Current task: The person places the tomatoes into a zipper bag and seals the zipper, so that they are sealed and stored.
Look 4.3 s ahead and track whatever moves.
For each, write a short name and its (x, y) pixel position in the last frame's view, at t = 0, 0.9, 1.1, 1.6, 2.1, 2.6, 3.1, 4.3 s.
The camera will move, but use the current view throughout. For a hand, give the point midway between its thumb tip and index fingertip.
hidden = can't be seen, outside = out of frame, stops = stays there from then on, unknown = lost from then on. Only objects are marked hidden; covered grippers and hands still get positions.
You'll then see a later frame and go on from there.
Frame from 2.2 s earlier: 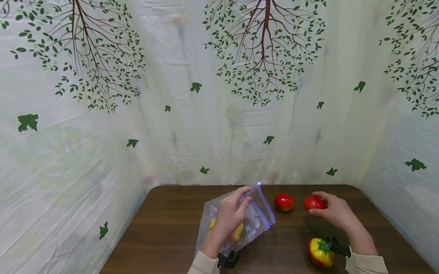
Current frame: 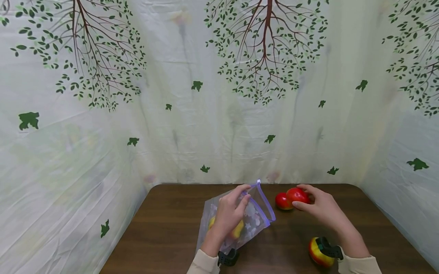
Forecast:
red tomato: (297, 196) (283, 199) (278, 200) (272, 202) (267, 205) (264, 205) (251, 215) (251, 221)
right hand: (288, 194) (275, 196) (271, 197) (265, 199) (259, 201) (256, 204) (253, 204) (274, 194)

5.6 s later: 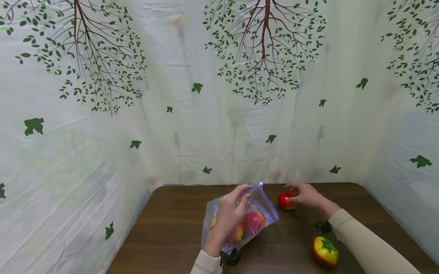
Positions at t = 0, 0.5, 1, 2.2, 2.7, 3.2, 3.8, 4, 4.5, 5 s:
dark red tomato: (287, 201) (286, 200) (287, 200) (290, 194) (289, 192) (289, 190) (287, 187) (285, 187) (278, 190) (274, 196)
right hand: (279, 194) (277, 198) (277, 200) (281, 193) (280, 190) (280, 189) (278, 186) (276, 186) (269, 189) (265, 195)

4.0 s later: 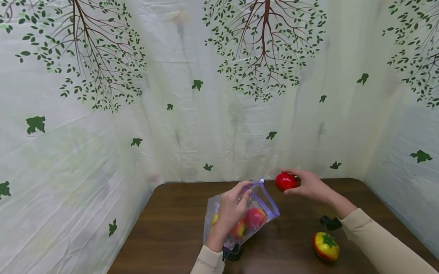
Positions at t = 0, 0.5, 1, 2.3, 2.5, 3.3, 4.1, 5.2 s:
dark red tomato: (286, 182) (279, 185) (276, 191) (265, 196) (263, 197) hidden hidden hidden
right hand: (277, 182) (270, 185) (266, 190) (255, 196) (253, 196) (245, 200) (260, 200) (283, 206)

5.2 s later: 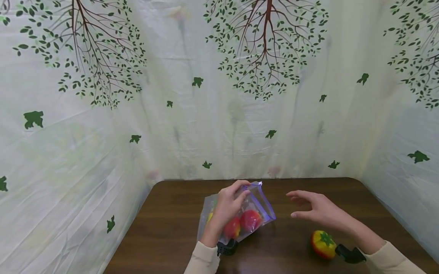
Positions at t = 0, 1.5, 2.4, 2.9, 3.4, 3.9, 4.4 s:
yellow-red tomato with green stem: (324, 244) (324, 244) (324, 243) (323, 243) (322, 239) (319, 233) (314, 226)
right hand: (282, 205) (308, 231) (308, 239) (308, 239) (308, 235) (305, 229) (300, 221)

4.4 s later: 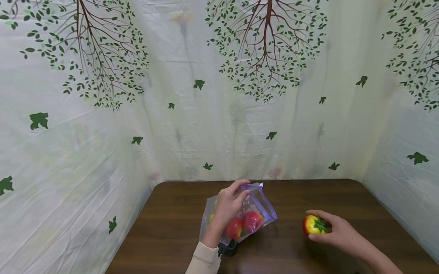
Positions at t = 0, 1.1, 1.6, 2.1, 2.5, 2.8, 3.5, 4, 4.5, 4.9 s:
yellow-red tomato with green stem: (315, 227) (300, 209) (290, 203) (279, 201) (273, 199) (269, 199) (265, 200) (256, 201) (223, 203) (223, 204)
right hand: (300, 222) (287, 204) (278, 200) (269, 197) (262, 196) (258, 197) (254, 196) (250, 195) (249, 197) (258, 194)

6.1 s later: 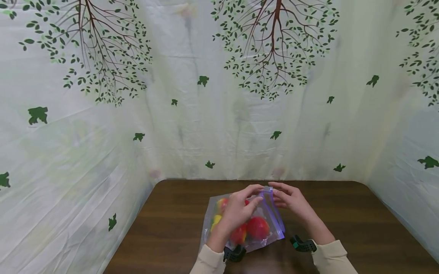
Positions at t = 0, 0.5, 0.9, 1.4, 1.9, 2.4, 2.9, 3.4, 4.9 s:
clear zipper bag with purple seal: (243, 219) (243, 222) (243, 224) (244, 225) stops
red tomato: (258, 228) (260, 231) (261, 234) (266, 236) stops
left hand: (257, 194) (263, 200) (269, 208) (270, 210) (264, 211) (274, 231) (281, 246) (280, 246) (271, 264)
right hand: (265, 187) (267, 188) (269, 189) (268, 190) (268, 190) (268, 190) (269, 190) (269, 190) (275, 194)

